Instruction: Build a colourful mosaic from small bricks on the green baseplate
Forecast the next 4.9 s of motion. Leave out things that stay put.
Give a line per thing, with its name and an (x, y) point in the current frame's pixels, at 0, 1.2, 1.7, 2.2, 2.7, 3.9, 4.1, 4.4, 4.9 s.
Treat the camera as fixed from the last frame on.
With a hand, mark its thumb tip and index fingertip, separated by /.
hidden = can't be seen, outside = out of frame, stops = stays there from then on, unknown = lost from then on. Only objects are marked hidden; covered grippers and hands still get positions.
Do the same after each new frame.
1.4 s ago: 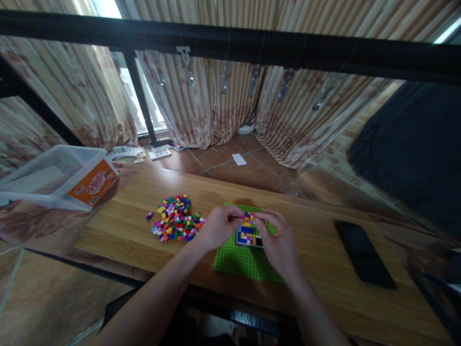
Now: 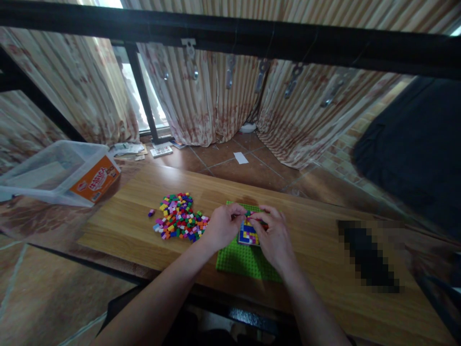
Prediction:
left hand: (243, 218)/(250, 217) (244, 219)/(251, 218) (244, 220)/(251, 218) (244, 220)/(251, 218) (243, 220)/(251, 220) (246, 226)/(251, 222) stops
right hand: (252, 218)/(249, 219) (254, 217)/(253, 212) (253, 218)/(252, 212) (253, 218)/(252, 213) (253, 218)/(255, 207) (254, 215)/(256, 210) (260, 216)/(258, 210) (259, 217)/(258, 210) (263, 215)/(259, 210)

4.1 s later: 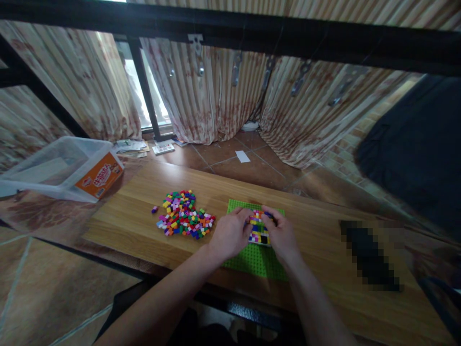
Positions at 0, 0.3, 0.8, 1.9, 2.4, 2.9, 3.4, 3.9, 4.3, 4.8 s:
small red brick: hidden hidden hidden hidden hidden (215, 217) (226, 220) (225, 219) (227, 219) (243, 217)
left hand: (249, 225)/(253, 221) (249, 225)/(253, 221) (249, 224)/(253, 220) (247, 224)/(251, 216) (208, 213)/(214, 214) (210, 218)/(214, 220) (220, 217)/(222, 220) (221, 218)/(226, 216) (224, 218)/(226, 223) (240, 218)/(246, 221)

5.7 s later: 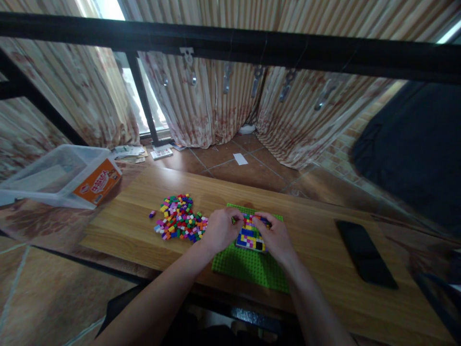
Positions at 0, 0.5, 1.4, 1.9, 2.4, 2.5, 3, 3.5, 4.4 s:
left hand: (240, 220)/(244, 225) (240, 220)/(242, 226) (241, 221)/(243, 226) (241, 221)/(243, 227) (240, 221)/(242, 227) (240, 221)/(242, 226) (240, 222)/(242, 227) (240, 222)/(242, 227) (200, 212)/(197, 215)

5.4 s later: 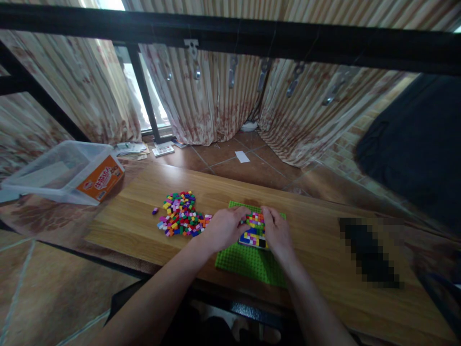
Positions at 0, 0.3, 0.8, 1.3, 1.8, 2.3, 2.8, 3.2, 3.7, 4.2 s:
right hand: (266, 208)/(258, 209) (265, 208)/(258, 209) (251, 219)/(258, 205) (251, 220)/(258, 205) (251, 219)/(256, 207) (251, 218)/(255, 208) (252, 217)/(256, 206) (250, 219)/(258, 206) stops

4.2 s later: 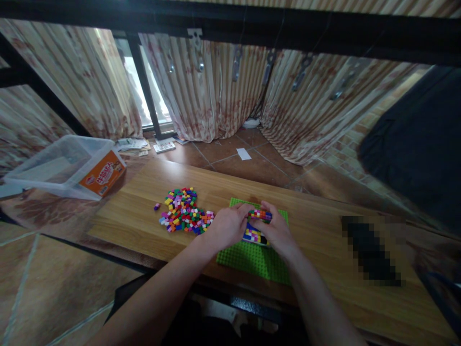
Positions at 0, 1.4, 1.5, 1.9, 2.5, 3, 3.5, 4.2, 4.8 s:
small pale brick: hidden hidden hidden (216, 208) (248, 211) stops
small pink brick: hidden hidden hidden hidden (251, 211) (264, 208) (273, 208) stops
left hand: (244, 219)/(255, 212) (206, 216)/(211, 218) (207, 216)/(211, 217) (212, 209)/(214, 211) (252, 215)/(250, 210) (248, 215)/(246, 218) (245, 216)/(247, 216) (243, 214)/(244, 219) (245, 214)/(248, 218)
right hand: (250, 218)/(259, 202) (262, 211)/(262, 206) (262, 211)/(262, 206) (263, 210)/(262, 205) (251, 212)/(249, 211) (269, 207)/(268, 207) (276, 205)/(276, 205) stops

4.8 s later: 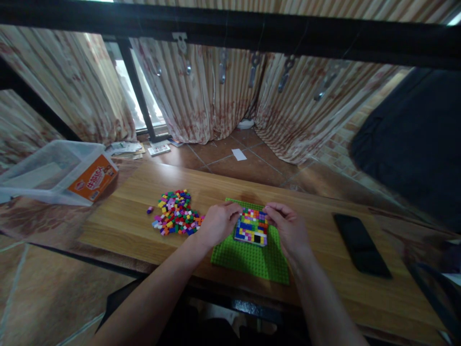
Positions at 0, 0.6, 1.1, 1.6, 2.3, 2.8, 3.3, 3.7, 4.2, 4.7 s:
small pink brick: (264, 209) (263, 210) (260, 211) (245, 213) (237, 215) stops
right hand: (266, 207)/(266, 206) (264, 208)/(265, 206) (261, 209)/(259, 209) (250, 216)/(247, 215) (252, 214)/(250, 214) (260, 212)/(256, 213) (260, 212)/(256, 213) (261, 212)/(257, 213) (260, 212)/(256, 214) (257, 214)/(255, 214)

